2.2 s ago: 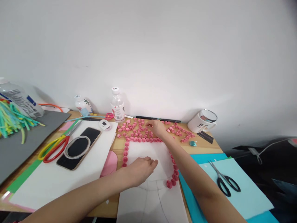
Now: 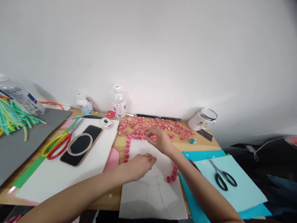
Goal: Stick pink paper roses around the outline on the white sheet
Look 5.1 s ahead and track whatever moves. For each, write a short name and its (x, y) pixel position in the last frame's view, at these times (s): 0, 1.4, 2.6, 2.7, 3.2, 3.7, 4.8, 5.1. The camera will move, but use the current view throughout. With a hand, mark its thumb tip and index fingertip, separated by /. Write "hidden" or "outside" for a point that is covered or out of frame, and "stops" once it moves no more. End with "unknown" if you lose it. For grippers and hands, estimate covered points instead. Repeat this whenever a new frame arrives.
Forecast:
pink paper rose: (145, 136) hidden hidden hidden (166, 180) stops
left hand: (150, 168)/(153, 166) (158, 182)/(163, 183) (160, 186)/(161, 183) (160, 186)/(163, 182) (155, 181)/(171, 179) (154, 181)/(168, 179) (153, 191)/(161, 188) (155, 190)/(162, 187)
right hand: (147, 136)/(146, 139) (169, 183)/(166, 180) (167, 183)/(166, 180) (166, 184)/(166, 179) (178, 131)/(177, 131) (174, 128)/(176, 127) (162, 186)/(160, 182) (163, 186)/(161, 181)

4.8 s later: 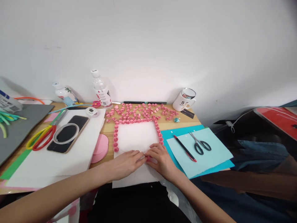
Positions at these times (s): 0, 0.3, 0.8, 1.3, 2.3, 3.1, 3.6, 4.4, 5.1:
pink paper rose: hidden hidden hidden hidden hidden hidden hidden (150, 102) (142, 157)
left hand: (138, 164)/(145, 161) (140, 163)/(146, 161) (141, 162)/(146, 160) (143, 162)/(146, 160) (132, 144)/(138, 140) (131, 149)/(136, 143) (131, 148)/(135, 142) (133, 148)/(135, 143) (135, 157)/(139, 158)
right hand: (146, 159)/(145, 156) (147, 160)/(145, 155) (148, 159)/(146, 156) (149, 158)/(147, 155) (173, 118)/(171, 119) (161, 104)/(161, 104) (158, 103)/(156, 103) (150, 104)/(148, 103) (143, 158)/(142, 158)

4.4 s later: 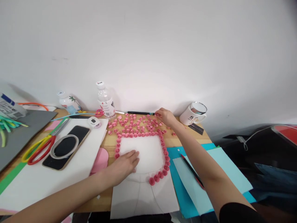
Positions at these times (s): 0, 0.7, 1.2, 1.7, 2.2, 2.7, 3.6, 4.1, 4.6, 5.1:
pink paper rose: (157, 114) (146, 182) (148, 182) (148, 184) hidden hidden (148, 183) stops
left hand: (136, 168)/(138, 162) (138, 181)/(142, 183) (135, 185)/(144, 185) (139, 186)/(146, 184) (141, 201)/(149, 181) (140, 200)/(149, 183) (139, 196)/(148, 172) (138, 195)/(148, 170) (138, 195)/(148, 170) (137, 189)/(147, 168)
right hand: (157, 116)/(155, 116) (147, 184)/(146, 185) (149, 184)/(149, 186) (151, 187)/(147, 177) (156, 197)/(150, 182) (155, 197)/(149, 183) (153, 125)/(150, 127) (156, 124)/(154, 125) (159, 120)/(155, 121) (155, 124)/(154, 123)

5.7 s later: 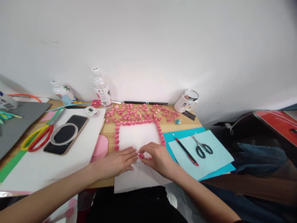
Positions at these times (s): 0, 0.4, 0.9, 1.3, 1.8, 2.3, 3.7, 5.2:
pink paper rose: (141, 156) (142, 162) stops
left hand: (133, 168)/(139, 158) (134, 173)/(139, 161) (134, 175)/(140, 165) (135, 176)/(139, 166) (133, 175)/(140, 159) (132, 172)/(139, 160) (121, 165)/(134, 162) (128, 162)/(128, 164)
right hand: (142, 159)/(139, 156) (142, 163)/(141, 163) (142, 165)/(141, 165) (142, 167)/(141, 164) (147, 116)/(145, 118) (137, 112)/(132, 111) (138, 164)/(137, 164) (148, 113)/(149, 113)

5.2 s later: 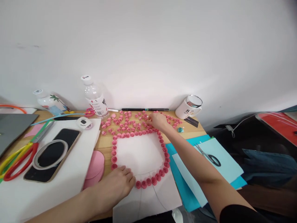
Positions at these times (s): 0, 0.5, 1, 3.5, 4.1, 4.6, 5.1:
pink paper rose: (149, 118) (148, 128) (134, 182) stops
pink paper rose: hidden hidden hidden (142, 124) (133, 173) (132, 180) (130, 178)
left hand: (129, 186)/(129, 188) (122, 187)/(135, 183) (122, 192)/(128, 187) unknown
right hand: (149, 122)/(150, 121) (147, 132)/(146, 132) (135, 186)/(132, 187) (139, 131)/(139, 128) (131, 194)/(132, 182) (130, 200)/(128, 191) (130, 198)/(129, 191)

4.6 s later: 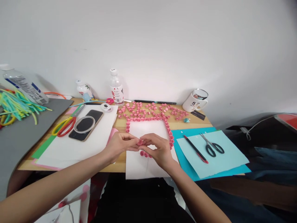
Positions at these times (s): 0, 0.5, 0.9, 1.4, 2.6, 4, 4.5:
pink paper rose: (141, 142) (139, 144) (137, 148) (137, 149) stops
left hand: (143, 141)/(141, 143) (141, 145)/(140, 148) (138, 149)/(138, 153) (137, 151)/(138, 154) (140, 154)/(139, 155) (131, 143)/(137, 146) unknown
right hand: (140, 146)/(139, 142) (139, 149)/(138, 148) (137, 152)/(137, 151) (140, 151)/(138, 151) (142, 153)/(139, 152) (147, 109)/(144, 109) (141, 112)/(140, 110)

